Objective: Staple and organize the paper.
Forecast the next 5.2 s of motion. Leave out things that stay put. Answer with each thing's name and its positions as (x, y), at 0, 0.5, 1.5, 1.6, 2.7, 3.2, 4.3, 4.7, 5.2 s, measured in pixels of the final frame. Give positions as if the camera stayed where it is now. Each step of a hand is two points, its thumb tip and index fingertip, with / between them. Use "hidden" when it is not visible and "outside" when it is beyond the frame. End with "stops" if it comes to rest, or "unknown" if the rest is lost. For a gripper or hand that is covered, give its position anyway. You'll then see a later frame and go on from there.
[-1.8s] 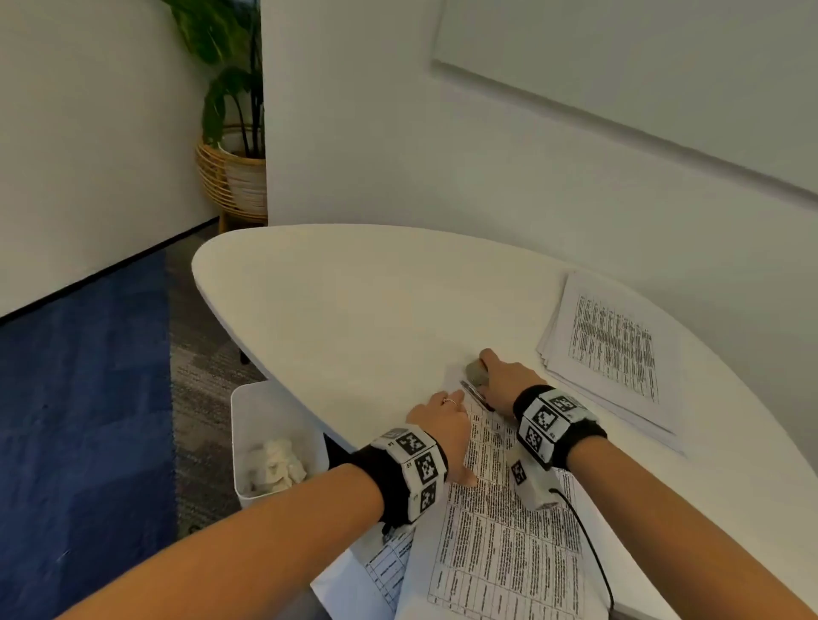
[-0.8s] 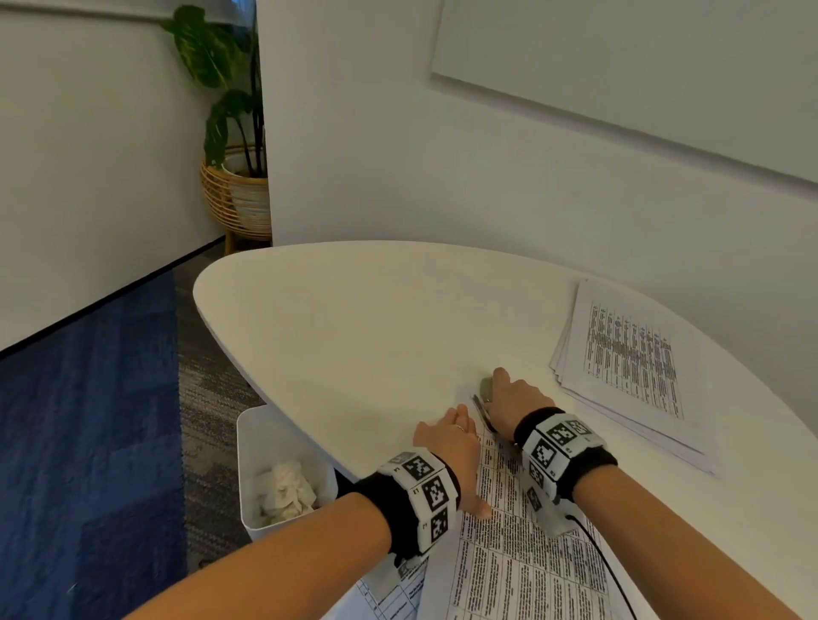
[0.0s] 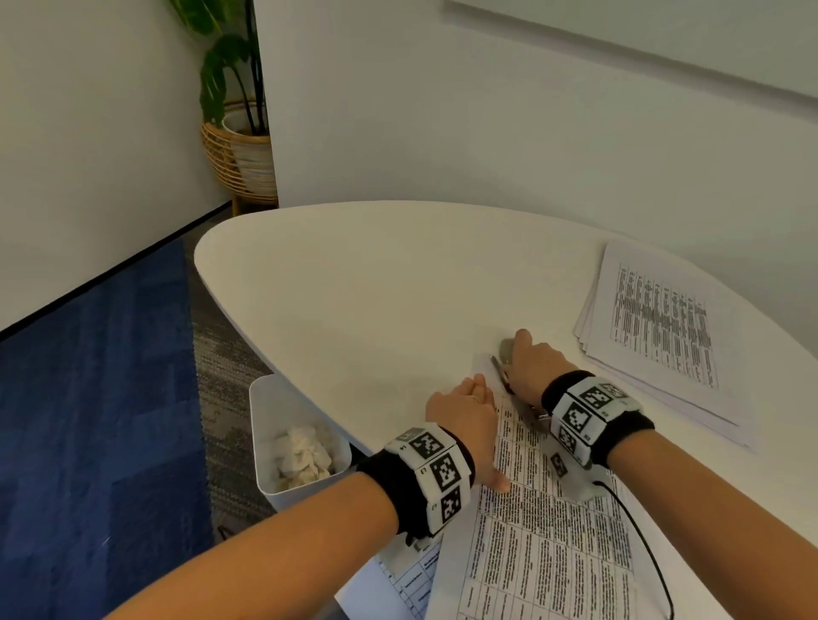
beige stapler: (509, 362) (544, 378) (562, 377) (561, 376) (585, 375) hidden (570, 377) (531, 404) (525, 390)
left hand: (510, 479)/(492, 374) (493, 417)/(507, 378) (455, 371)/(452, 359) (452, 369)/(447, 353) (409, 377)/(410, 363) (258, 407)/(260, 395) (501, 481)/(494, 423) (515, 498)/(502, 417) (516, 504)/(500, 406)
right hand: (504, 362)/(518, 353) (532, 365)/(550, 363) (555, 380)/(577, 357) (564, 374)/(584, 360) (520, 375)/(523, 381) (531, 375)/(538, 361) (581, 391)/(594, 376) (532, 411)/(549, 395) (532, 399)/(539, 389)

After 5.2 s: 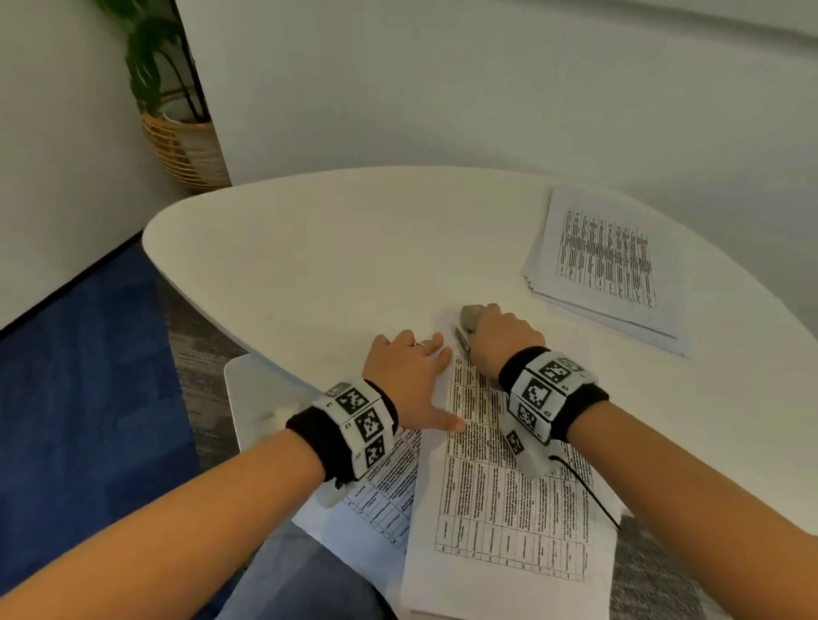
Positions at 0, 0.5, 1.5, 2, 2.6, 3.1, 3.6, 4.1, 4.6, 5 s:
beige stapler: (472, 325) (462, 318) (485, 305) (485, 315) (538, 327) (541, 321) (546, 315) stops
set of printed sheets: (509, 467) (509, 467) (509, 467) (509, 467) (509, 467) (509, 467) (482, 446) (488, 442) (514, 440) (507, 438)
left hand: (469, 424)/(452, 344) (468, 420)/(453, 340) (460, 387)/(434, 322) (475, 344)/(458, 330) (237, 264)/(239, 258) (234, 350)/(240, 345) (309, 324)/(317, 305) (412, 331)/(424, 305) (420, 314)/(424, 315) (437, 300)/(439, 303)
right hand: (478, 331)/(486, 323) (468, 317)/(477, 311) (485, 314)/(498, 301) (487, 339)/(485, 308) (529, 309)/(542, 287) (481, 327)/(492, 312) (444, 352)/(455, 320) (482, 404)/(473, 339) (489, 374)/(488, 353) (457, 361)/(458, 326)

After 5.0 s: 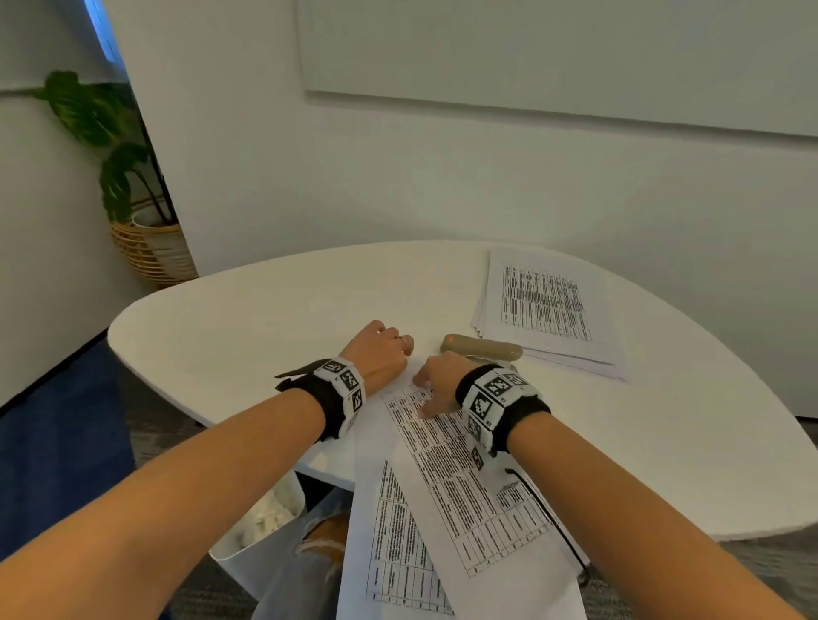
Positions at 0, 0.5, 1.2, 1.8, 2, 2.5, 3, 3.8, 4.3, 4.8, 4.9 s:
set of printed sheets: (463, 476) (471, 475) (481, 486) (494, 471) (494, 469) (469, 461) (465, 455) (439, 456) stops
left hand: (394, 358)/(398, 362) (409, 356)/(416, 354) (384, 382)/(394, 360) (404, 401)/(399, 379) (398, 400)/(400, 376) (382, 354)/(387, 354) (397, 367)/(388, 362) (384, 345)/(379, 347) (379, 328)/(376, 342) (385, 340)/(377, 346) (387, 352)/(374, 346)
right hand: (418, 413)/(417, 381) (424, 415)/(419, 380) (413, 368)/(425, 385) (441, 345)/(434, 344) (426, 361)/(416, 363) (409, 360)/(407, 359) (402, 357)/(405, 358) (396, 369)/(394, 372) (392, 346)/(393, 349) stops

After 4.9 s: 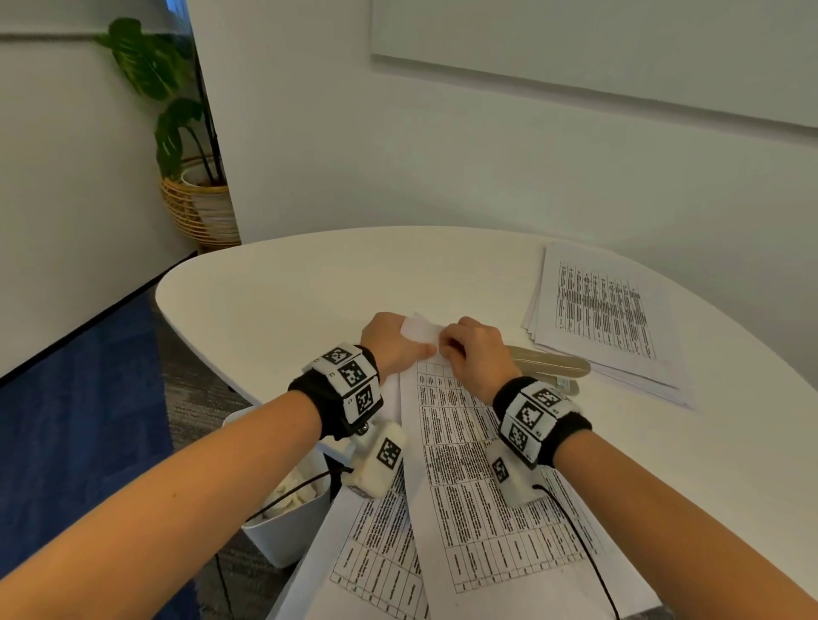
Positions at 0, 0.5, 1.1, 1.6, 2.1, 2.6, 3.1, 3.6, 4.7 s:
beige stapler: (547, 366) (547, 366) (547, 366) (522, 366) (587, 376) (619, 396) (674, 430) stops
set of printed sheets: (486, 468) (486, 471) (486, 471) (486, 471) (486, 471) (489, 476) (492, 459) (528, 278) (545, 281)
left hand: (436, 348)/(422, 339) (421, 333)/(422, 321) (441, 347)/(441, 355) (300, 310)/(312, 318) (255, 454)/(258, 449) (341, 448)/(355, 480) (435, 428)/(413, 388) (429, 296)/(421, 240) (484, 209)/(456, 184)
right hand: (447, 343)/(443, 348) (461, 340)/(462, 336) (444, 362)/(464, 319) (504, 374)/(512, 338) (585, 354)/(592, 358) (525, 437)/(523, 395) (510, 474)/(508, 393) (588, 278)/(597, 267) (586, 259)/(604, 221)

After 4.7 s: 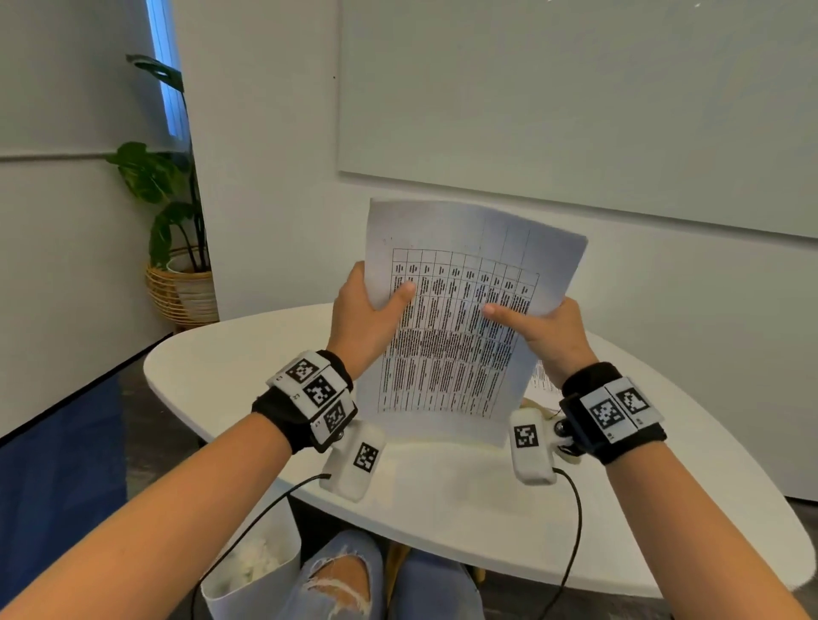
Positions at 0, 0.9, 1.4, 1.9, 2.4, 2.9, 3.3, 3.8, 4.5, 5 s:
beige stapler: (542, 410) hidden hidden hidden (540, 432) (629, 340) (608, 337) (602, 332) (553, 431) (554, 433)
set of printed sheets: (455, 327) (443, 346) (451, 325) (444, 330) (420, 410) (437, 448) (452, 455) (457, 476) (444, 341) (487, 303)
left hand: (411, 281)/(392, 265) (401, 349)/(387, 343) (403, 335)/(393, 324) (386, 363)/(380, 355) (362, 386)/(365, 379) (386, 401)/(390, 399) (400, 406)/(404, 406) (416, 416)/(417, 418) (395, 347)/(392, 339) (445, 321)/(444, 319)
right hand: (484, 312)/(499, 287) (463, 370)/(491, 372) (457, 354)/(483, 354) (458, 376)/(475, 383) (533, 423)/(547, 420) (600, 336)/(620, 330) (607, 310)/(609, 311) (591, 308)/(580, 323) (534, 418)/(557, 435) (554, 353)/(546, 352)

